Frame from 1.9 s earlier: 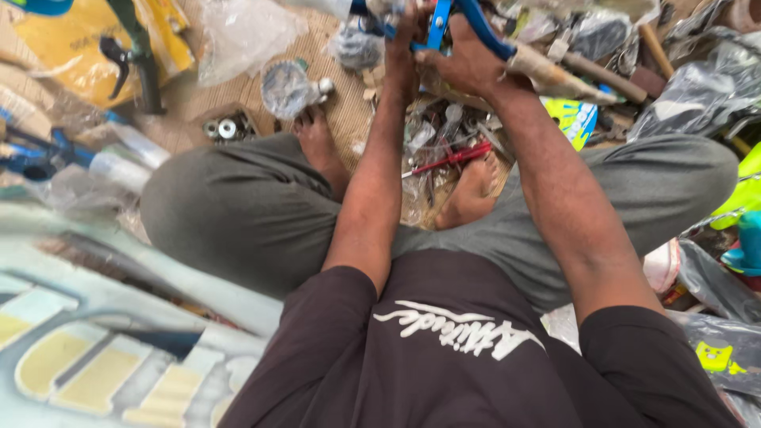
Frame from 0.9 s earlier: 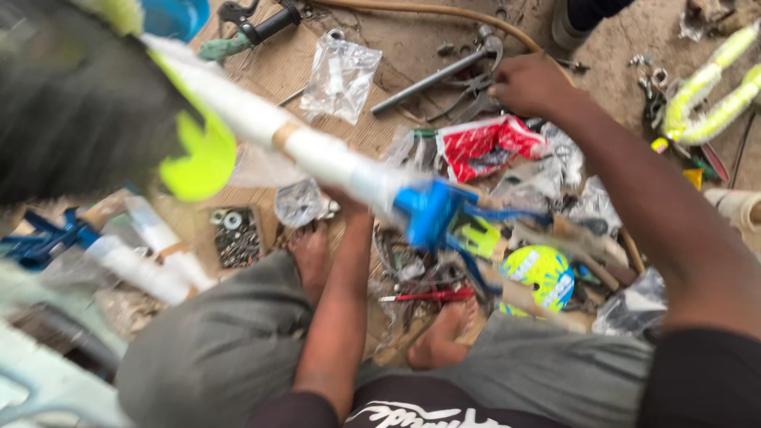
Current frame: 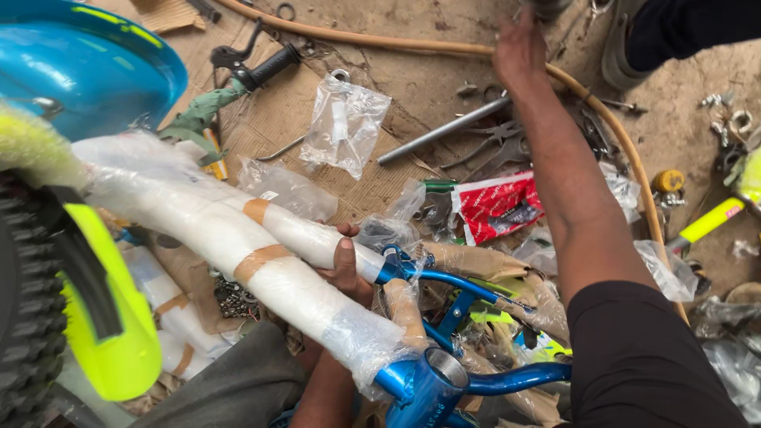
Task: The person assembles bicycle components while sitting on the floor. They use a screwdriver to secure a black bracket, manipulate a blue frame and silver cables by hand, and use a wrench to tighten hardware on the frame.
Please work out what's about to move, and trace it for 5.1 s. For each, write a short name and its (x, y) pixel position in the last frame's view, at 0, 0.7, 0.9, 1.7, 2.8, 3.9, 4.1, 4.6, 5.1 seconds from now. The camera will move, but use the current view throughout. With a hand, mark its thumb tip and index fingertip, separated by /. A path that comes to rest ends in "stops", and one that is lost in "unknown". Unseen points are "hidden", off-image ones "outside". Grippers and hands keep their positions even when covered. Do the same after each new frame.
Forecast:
blue bicycle frame wrapped in white foam: (357, 307) (363, 319) (352, 319) (429, 216) (418, 228) (409, 247) (415, 238) stops
silver wrench: (592, 14) (586, 92) (584, 115) outside (415, 420) (403, 391) (417, 395) (384, 350) (381, 365)
left hand: (342, 244)/(322, 226) (347, 246)/(331, 226) (336, 259)/(328, 241) (444, 258)/(461, 276) (468, 286)/(475, 259) (459, 307)/(467, 287) (466, 296)/(475, 280) (456, 293)/(463, 285) (459, 298)/(465, 286)
right hand: (507, 38)/(508, 19) (578, 41)/(579, 38) (568, 122)/(566, 111) outside (433, 394)/(430, 383) (420, 371)/(415, 365) (439, 376)/(431, 370) (414, 326)/(407, 325) (411, 334)/(401, 331)

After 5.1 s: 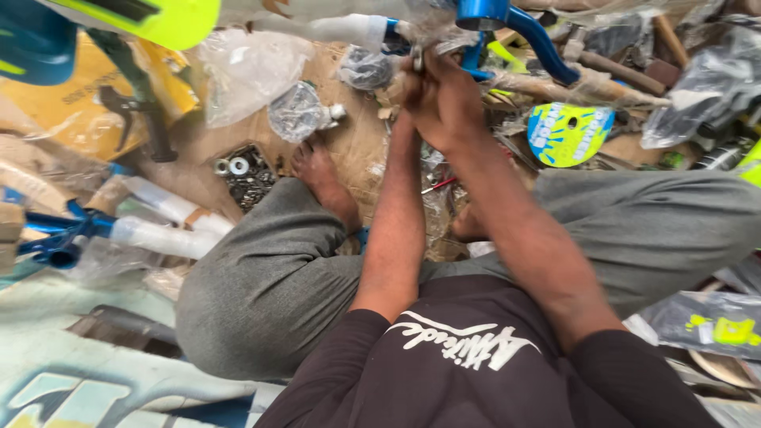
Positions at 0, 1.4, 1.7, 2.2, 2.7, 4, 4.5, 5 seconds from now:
silver wrench: (422, 56) (476, 77) (444, 53) (454, 56) (470, 77) (478, 68) (480, 65) (475, 73)
left hand: (452, 67)/(451, 54) (442, 73)/(438, 60) (413, 67)/(431, 68) (438, 73)/(438, 71) (454, 64)/(452, 65) (452, 62)/(452, 56) (444, 64)/(449, 58) (439, 63)/(444, 55)
right hand: (431, 61)/(421, 68) (475, 99)/(463, 103) (432, 78)/(421, 84) (443, 69)/(432, 79) (480, 99)/(466, 103) (477, 87)/(466, 95) (473, 90)/(461, 96) (464, 96)/(453, 101)

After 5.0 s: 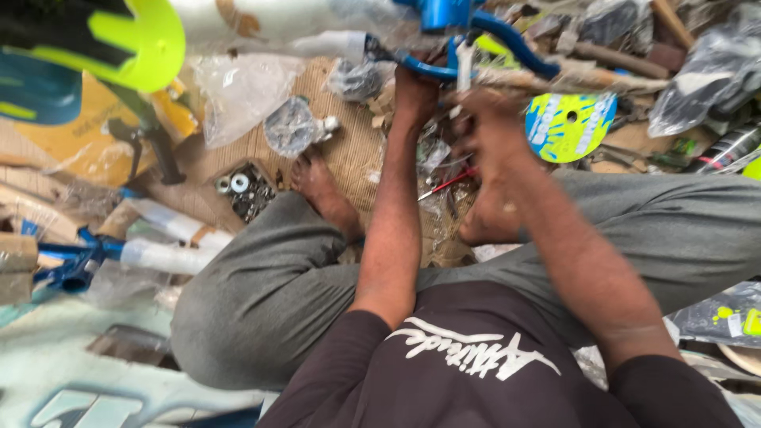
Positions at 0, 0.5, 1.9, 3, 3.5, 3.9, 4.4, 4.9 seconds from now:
blue bicycle frame wrapped in white foam: (388, 21) (391, 25) (393, 17) (447, 65) (422, 53) (376, 25) (397, 16) (392, 17)
silver wrench: (464, 71) (468, 73) (427, 59) hidden hidden hidden hidden hidden
blue-handled pliers: hidden hidden hidden hidden hidden hidden (461, 164) (536, 90)
left hand: (435, 62)/(440, 54) (448, 63)/(447, 54) (435, 69)/(438, 57) (438, 63)/(438, 56) (445, 51)/(441, 48) (448, 49)/(446, 33) (460, 44)/(459, 34) (461, 37)/(460, 16)
right hand: (454, 95)/(445, 101) (466, 92)/(451, 99) (421, 76)/(408, 83) (468, 168)/(465, 162) (495, 128)/(494, 116) (425, 98)/(442, 87) (452, 153)/(442, 145) (532, 95)/(517, 78)

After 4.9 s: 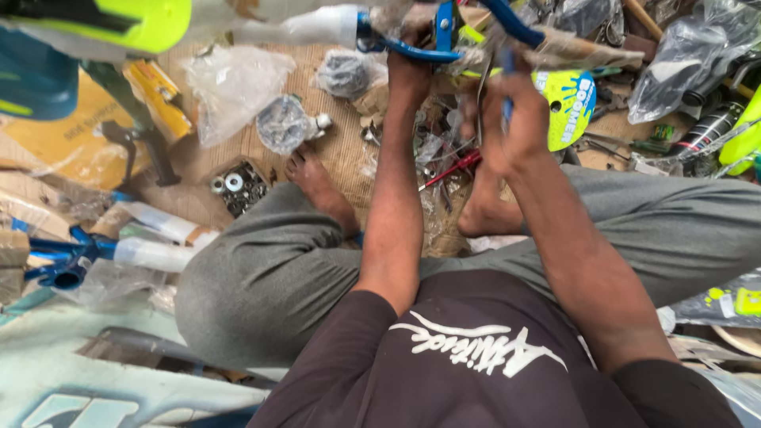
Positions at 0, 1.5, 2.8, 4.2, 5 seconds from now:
blue bicycle frame wrapped in white foam: (366, 24) (370, 22) (369, 38) hidden (407, 57)
blue-handled pliers: (499, 78) (465, 58) (468, 95) (431, 221) (431, 221)
left hand: (432, 41)/(430, 22) (439, 45)/(434, 24) (440, 58)/(432, 37) unknown
right hand: (496, 82)/(482, 69) (476, 74)/(478, 76) (459, 139)/(465, 110) (411, 179)/(408, 157) (442, 163)/(443, 163)

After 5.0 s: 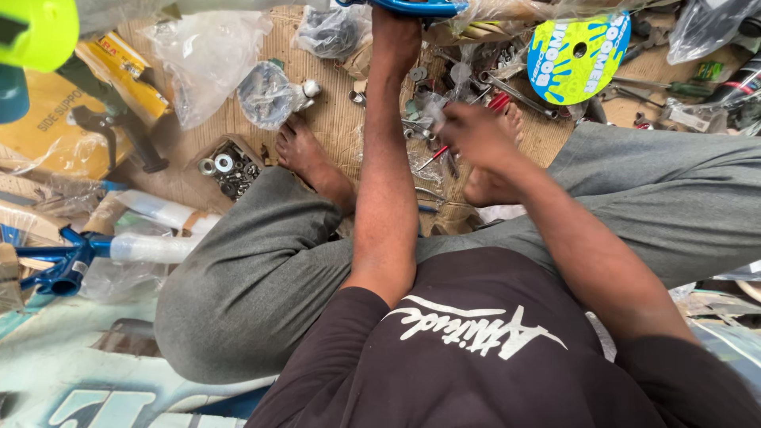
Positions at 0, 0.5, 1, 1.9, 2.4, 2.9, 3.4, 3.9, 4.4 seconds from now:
blue bicycle frame wrapped in white foam: (398, 6) outside outside outside outside outside outside outside outside
silver wrench: (445, 128) (455, 34) outside (449, 8) outside outside outside outside outside
left hand: (412, 12)/(412, 11) outside outside outside (442, 7)/outside (449, 16)/outside (460, 28)/(444, 10) (468, 14)/outside (455, 21)/(440, 9)
right hand: (441, 134)/(443, 133) (458, 60)/(449, 70) (444, 26)/(432, 34) (458, 30)/(441, 35) (435, 21)/(418, 30) (440, 11)/(422, 23) outside/(387, 2) (469, 17)/(453, 22) (444, 17)/(431, 28)

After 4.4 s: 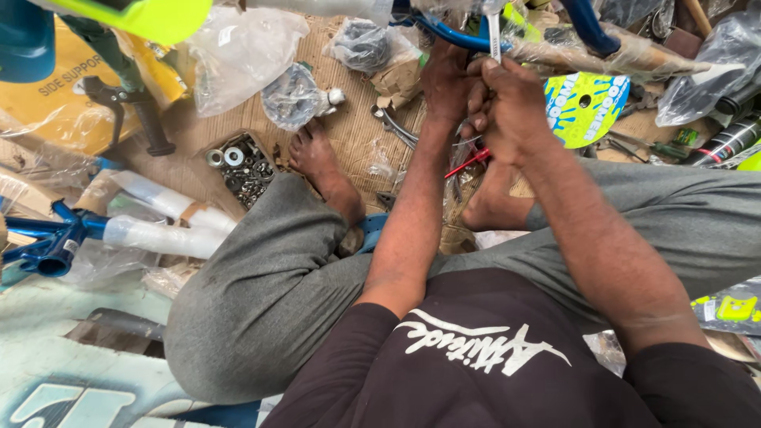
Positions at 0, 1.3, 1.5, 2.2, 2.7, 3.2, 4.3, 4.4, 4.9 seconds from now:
blue bicycle frame wrapped in white foam: (404, 10) (409, 1) (408, 4) (411, 0) (412, 0) outside outside outside outside
silver wrench: (495, 38) (504, 35) (497, 38) (497, 33) (489, 32) (478, 11) hidden hidden hidden
left hand: (487, 64)/(476, 51) (489, 55)/(484, 41) (483, 66)/(485, 44) (479, 56)/(482, 39) (454, 43)/(467, 30) (467, 51)/(457, 35) (474, 26)/(470, 13) (473, 30)/(469, 16) (473, 41)/(471, 26)
right hand: (489, 62)/(474, 70) (502, 52)/(491, 61) (493, 53)/(480, 64) (491, 50)/(478, 64) (479, 44)/(460, 52) (456, 23)/(440, 28) (482, 87)/(477, 91) (479, 84)/(473, 84) (465, 87)/(456, 83)

